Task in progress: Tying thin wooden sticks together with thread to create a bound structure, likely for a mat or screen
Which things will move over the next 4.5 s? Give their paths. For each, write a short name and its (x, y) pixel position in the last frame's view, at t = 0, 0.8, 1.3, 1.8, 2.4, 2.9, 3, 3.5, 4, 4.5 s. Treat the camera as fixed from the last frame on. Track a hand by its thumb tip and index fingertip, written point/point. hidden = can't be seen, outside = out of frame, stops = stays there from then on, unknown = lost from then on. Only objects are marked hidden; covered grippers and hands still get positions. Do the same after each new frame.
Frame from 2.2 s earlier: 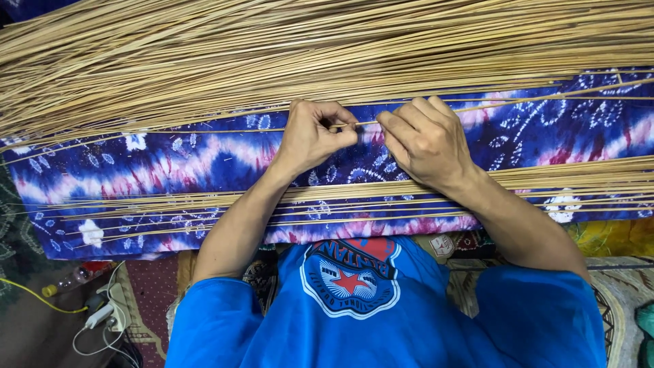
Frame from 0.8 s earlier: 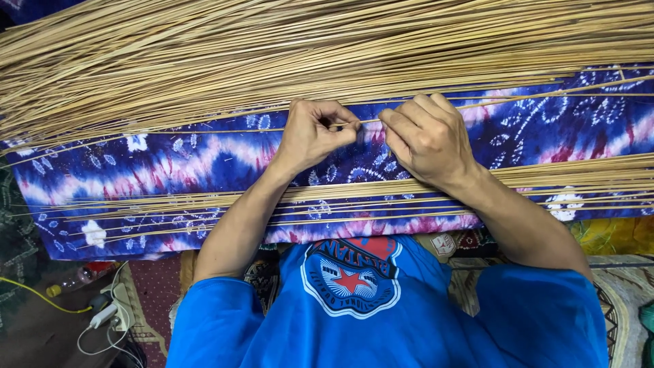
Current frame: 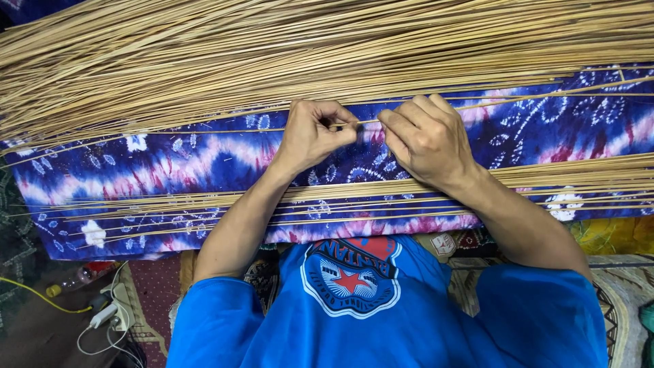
right hand: (382, 117)/(382, 117) (382, 119)/(382, 118) (382, 119)/(382, 118) (383, 120)/(383, 119) (383, 122)/(385, 121) (381, 127)/(383, 126) (381, 127)/(383, 126) (383, 129)/(383, 128) (384, 130)/(386, 131) (384, 131)/(386, 135)

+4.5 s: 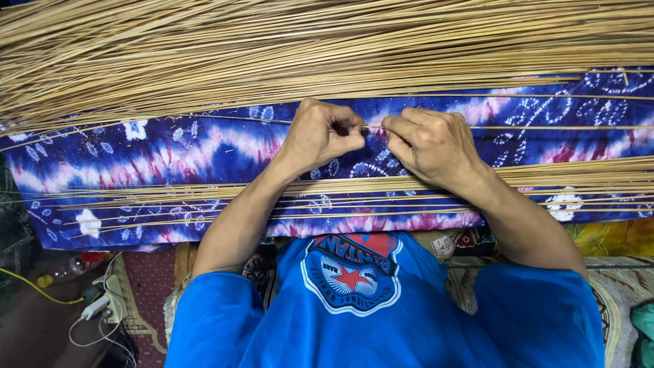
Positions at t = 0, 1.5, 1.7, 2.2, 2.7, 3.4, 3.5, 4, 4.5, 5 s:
thin wooden stick: (365, 127) (363, 127) (363, 127) (346, 119) (308, 140) (297, 156) (299, 156) (302, 158) (314, 153) (323, 158)
left hand: (360, 132)/(360, 134) (366, 133)/(363, 130) (377, 129)/(377, 131) (328, 124)/(330, 126) (320, 140)/(324, 144) (310, 155)/(312, 156) (310, 154)/(313, 157) (306, 155)/(309, 158) (268, 158)/(271, 160) (280, 163)/(279, 165)
right hand: (389, 126)/(391, 131) (384, 128)/(386, 124) (384, 129)/(387, 123) (414, 121)/(405, 122) (389, 137)/(379, 140) (372, 153)/(364, 155) (365, 154)/(358, 156) (368, 156)/(366, 156) (412, 151)/(408, 149) (394, 158)/(392, 156)

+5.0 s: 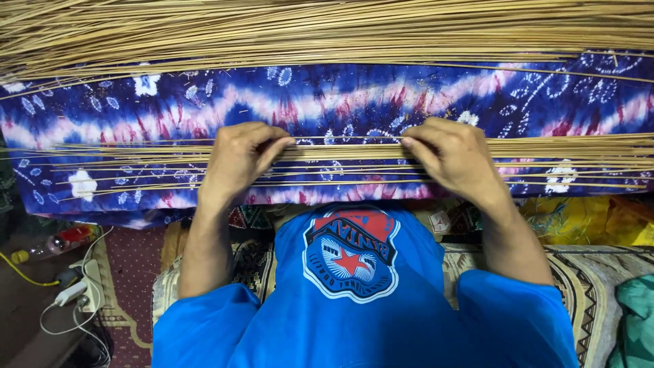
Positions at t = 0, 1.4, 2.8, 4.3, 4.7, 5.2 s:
thin wooden stick: (332, 137) (339, 145) (332, 147) (339, 134) (345, 145) (343, 143)
left hand: (287, 141)/(285, 143) (297, 148)/(295, 149) (335, 153)/(338, 151) (278, 137)/(280, 135) (339, 147)/(342, 146) (319, 142)/(319, 144)
right hand: (407, 140)/(404, 138) (410, 120)/(411, 137) (365, 150)/(363, 151) (420, 139)/(419, 136) (392, 143)/(387, 142) (408, 142)/(408, 141)

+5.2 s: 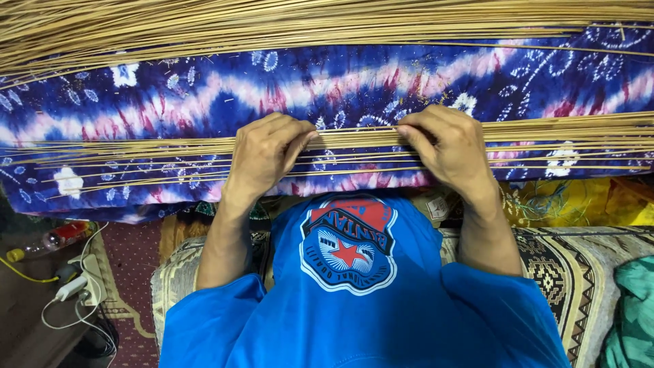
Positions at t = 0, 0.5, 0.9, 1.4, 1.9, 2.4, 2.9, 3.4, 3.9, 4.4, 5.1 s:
left hand: (310, 131)/(310, 132) (344, 140)/(345, 141) (347, 157)/(348, 131) (344, 144)/(342, 143) (329, 143)/(329, 143) (350, 148)/(353, 151) (349, 147)/(351, 153) (351, 149)/(354, 147) (351, 153)/(354, 149) (351, 149)/(353, 149) (350, 147)/(352, 147)
right hand: (403, 126)/(403, 125) (393, 136)/(391, 134) (382, 140)/(380, 138) (394, 137)/(387, 135) (414, 138)/(410, 135) (401, 143)/(398, 142) (410, 128)/(408, 135) (398, 147)/(403, 146) (408, 143)/(402, 142) (406, 145)/(403, 145) (411, 142)/(403, 144)

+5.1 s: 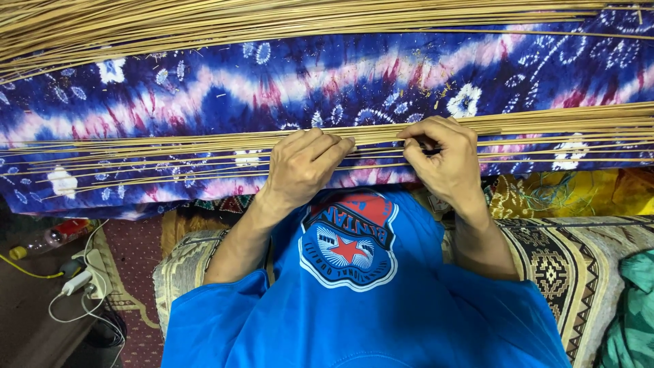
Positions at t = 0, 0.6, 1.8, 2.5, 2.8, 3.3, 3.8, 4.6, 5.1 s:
thin wooden stick: hidden hidden (346, 148) (345, 150) (325, 146) (269, 144) (211, 161) (241, 163) (249, 156)
left hand: (347, 143)/(349, 143) (346, 143)/(348, 142) (348, 141)/(345, 142) (353, 146)/(348, 150) (322, 145)/(319, 148) (283, 142)/(285, 146) (234, 155)/(230, 161) (310, 157)/(306, 154) (314, 149)/(310, 148)
right hand: (410, 137)/(402, 138) (402, 135)/(399, 137) (408, 137)/(404, 136) (399, 142)/(408, 143) (416, 136)/(420, 135) (373, 134)/(372, 133) (375, 130)/(370, 131) (369, 150)/(358, 150) (373, 146)/(362, 146)

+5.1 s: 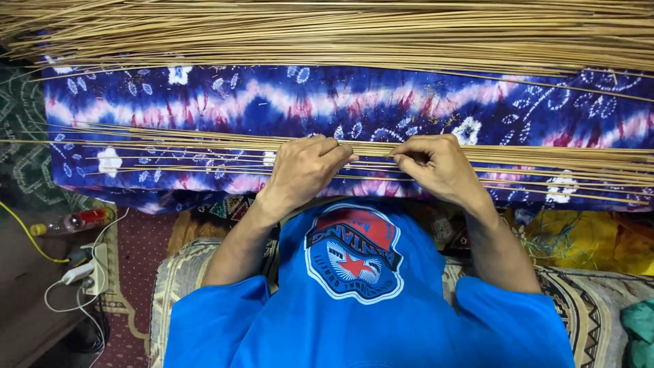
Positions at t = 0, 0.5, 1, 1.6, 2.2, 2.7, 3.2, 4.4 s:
left hand: (351, 153)/(347, 153) (358, 149)/(352, 151) (362, 148)/(357, 149) (362, 152)/(357, 150) (364, 149)/(360, 148) (368, 151)/(363, 150) (366, 151)/(364, 149) (358, 145)/(355, 147)
right hand: (402, 159)/(393, 157) (407, 155)/(399, 156) (412, 158)/(402, 159) (414, 159)/(404, 159) (420, 159)/(406, 159) (420, 158)/(408, 159) (418, 161)/(410, 161) (429, 157)/(419, 155)

